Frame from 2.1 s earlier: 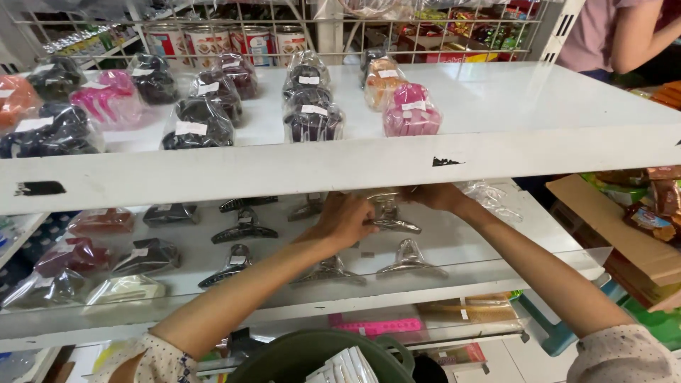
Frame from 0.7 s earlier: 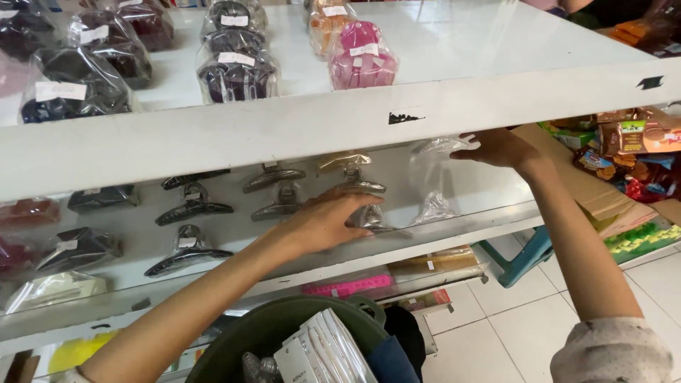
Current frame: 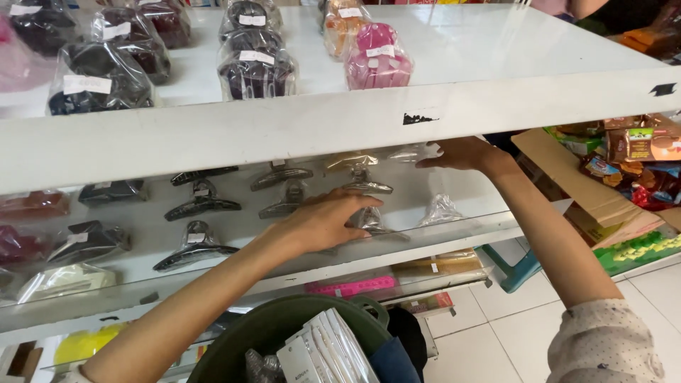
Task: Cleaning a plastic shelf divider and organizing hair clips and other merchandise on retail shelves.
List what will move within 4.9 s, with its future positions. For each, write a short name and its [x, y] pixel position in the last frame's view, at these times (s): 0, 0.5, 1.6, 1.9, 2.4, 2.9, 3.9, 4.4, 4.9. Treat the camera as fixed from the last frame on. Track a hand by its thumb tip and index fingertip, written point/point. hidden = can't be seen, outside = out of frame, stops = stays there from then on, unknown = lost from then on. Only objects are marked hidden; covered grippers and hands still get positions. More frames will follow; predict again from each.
clear wrapped hair clip: [415, 155] [435, 173] stops
clear wrapped hair clip: [260, 365] [260, 365] [260, 365] [260, 365] [260, 365] [265, 362] outside outside [429, 342]
left hand: [367, 240]/[378, 203] [365, 232]/[368, 190] [201, 350]/[200, 322] outside outside outside outside outside/[255, 380] outside/[374, 318]
right hand: [420, 164]/[423, 130] [449, 172]/[431, 142] [435, 146]/[441, 125] [459, 326]/[427, 296] outside/[307, 349] [264, 380]/[271, 341] [291, 373]/[276, 372] outside [464, 340]/[456, 325]

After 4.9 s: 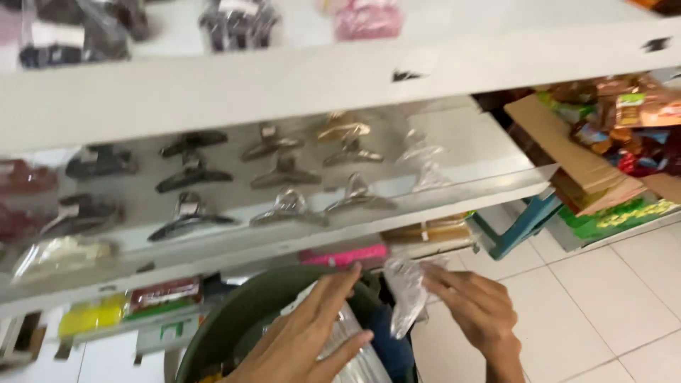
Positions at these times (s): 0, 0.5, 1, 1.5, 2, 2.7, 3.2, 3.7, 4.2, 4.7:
clear wrapped hair clip: [405, 292] [525, 137] [499, 141] [487, 147] [486, 147] [486, 147] [486, 147] hidden hidden hidden
stack of flat white packets: [351, 346] [351, 346] [351, 346] [351, 346] [351, 346] [351, 346] [351, 346] [351, 346] [332, 331] [339, 338]
left hand: [364, 338]/[353, 271] [444, 179]/[445, 150] [435, 196]/[431, 147] [430, 192]/[426, 143] [430, 190]/[425, 140] [374, 206]/[364, 159] [178, 221]/[166, 201] [169, 272]/[156, 242] [291, 373]/[287, 360] [318, 380]/[321, 368]
right hand: [438, 289]/[430, 274] [545, 155]/[542, 131] [523, 147]/[515, 130] [514, 145]/[508, 133] [513, 126]/[511, 116] [513, 146]/[508, 147] [491, 159]/[492, 164] unknown

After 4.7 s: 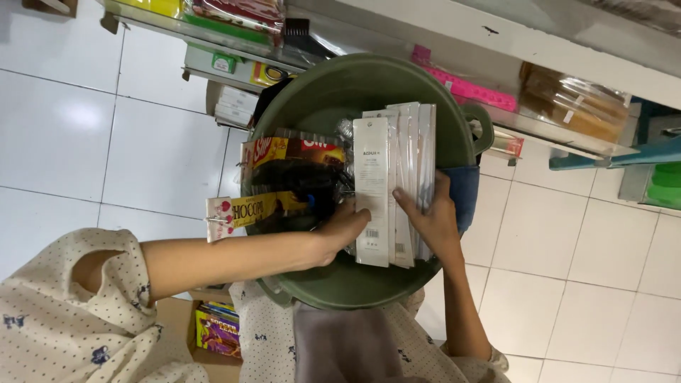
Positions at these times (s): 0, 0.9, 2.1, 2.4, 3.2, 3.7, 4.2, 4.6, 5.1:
clear wrapped hair clip: hidden [353, 136] hidden hidden [363, 122] [524, 128] [515, 169] [449, 184] [432, 169]
stack of flat white packets: [394, 184] [435, 189] [387, 109] [354, 106] [266, 99] [375, 147] [357, 161] [422, 252] [422, 252]
left hand: [366, 214]/[367, 202] [374, 184]/[370, 170] [374, 172]/[359, 91] [363, 162]/[346, 111] [311, 141]/[277, 107] [374, 168]/[414, 118] [402, 210]/[401, 142] [438, 180]/[453, 142] [427, 174]/[432, 124]
right hand: [397, 191]/[426, 170] [429, 220]/[443, 180] [374, 165]/[398, 108] [352, 183]/[356, 132] [365, 134]/[369, 112] [529, 137]/[535, 125] [543, 181]/[543, 172] [470, 199]/[481, 173] [425, 182]/[447, 152]

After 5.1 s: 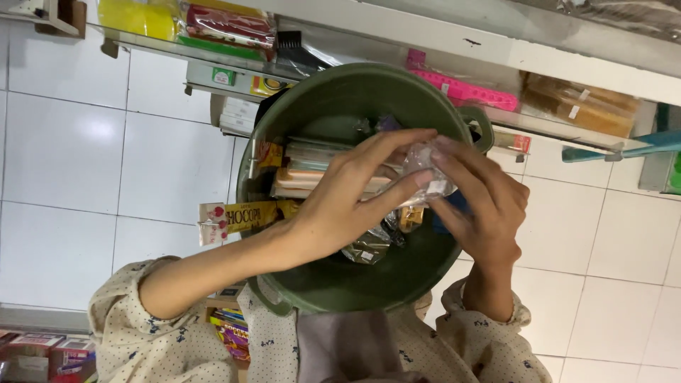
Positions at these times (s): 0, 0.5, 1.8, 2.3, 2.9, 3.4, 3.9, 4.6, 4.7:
clear wrapped hair clip: [428, 173] [634, 178] [435, 175] [464, 171] outside outside outside outside outside
left hand: [422, 180]/[425, 128] [349, 115]/[347, 70] [420, 217]/[421, 134] [436, 228]/[445, 123] [407, 117]/[422, 34] [446, 66]/[627, 24] [456, 80]/[605, 25] [469, 79]/[615, 21] [468, 77]/[616, 19]
right hand: [425, 185]/[444, 155] [550, 177]/[579, 172] [432, 177]/[461, 172] [464, 177]/[503, 174] unknown

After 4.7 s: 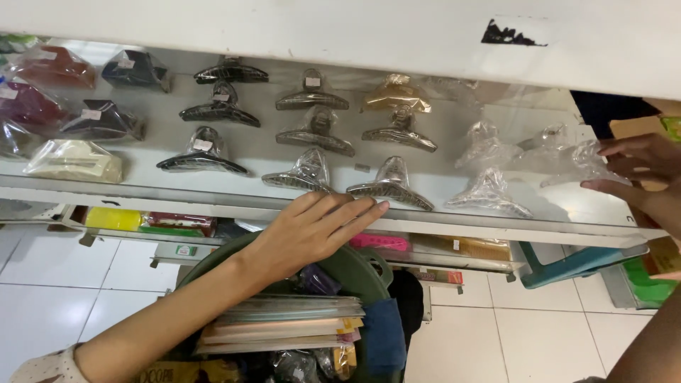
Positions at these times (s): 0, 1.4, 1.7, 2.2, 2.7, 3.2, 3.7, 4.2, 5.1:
clear wrapped hair clip: [547, 146] [559, 140] [577, 128] [577, 128] hidden hidden hidden hidden hidden
clear wrapped hair clip: [583, 166] [568, 194] [568, 194] [568, 194] hidden hidden hidden hidden hidden
green plastic bucket: [282, 324] [282, 324] [282, 324] [282, 324] [282, 324] [282, 324] [282, 324] [231, 362] [222, 374]
black barcode scanner: hidden hidden hidden hidden [235, 371] [235, 371] [229, 368] outside [437, 345]
blue cloth: [382, 334] [382, 334] [382, 334] [382, 334] [382, 334] [382, 334] [382, 334] [382, 334] [409, 331]
left hand: [338, 230]/[380, 201] [344, 227]/[389, 199] [346, 225]/[393, 199] [342, 226]/[384, 198] [80, 371]/[70, 326] outside outside outside outside
right hand: [585, 188]/[605, 156] [520, 151]/[523, 105] [493, 158]/[491, 110] [568, 145]/[565, 124] unknown

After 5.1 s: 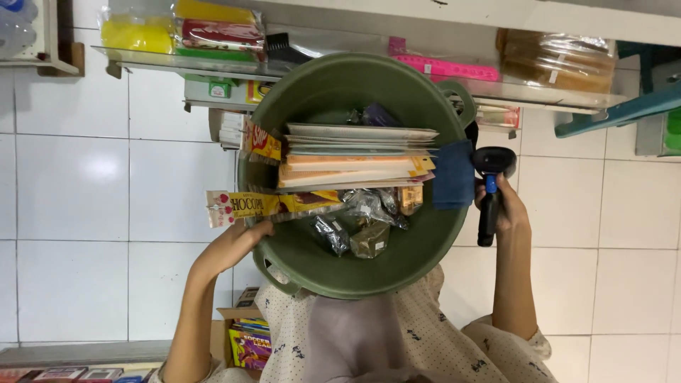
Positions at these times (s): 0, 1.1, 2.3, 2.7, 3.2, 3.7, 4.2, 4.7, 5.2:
green plastic bucket: [353, 176] [234, 240] [133, 248] [112, 237] [89, 227] stops
black barcode scanner: [492, 183] [507, 183] [347, 172] [344, 168] [349, 176] [248, 200] [277, 163] [197, 217] [137, 246]
blue cloth: [453, 174] [442, 136] [335, 164] [333, 164] [338, 169] [257, 182] [224, 182] [269, 215] [238, 231]
left hand: [266, 226]/[267, 237] [194, 304]/[199, 293] [221, 241]/[219, 236] [220, 222]/[216, 225] [218, 213]/[214, 212] [194, 178]/[211, 160] [188, 199]/[207, 175] [253, 192]/[267, 176] [241, 236]/[220, 194]
right hand: [499, 176]/[489, 174] [522, 188]/[499, 131] [374, 170]/[361, 131] [371, 171]/[361, 134] [375, 179]/[369, 143] [298, 206]/[280, 154] [307, 162]/[299, 135] [230, 198]/[232, 163] [202, 221]/[198, 183]

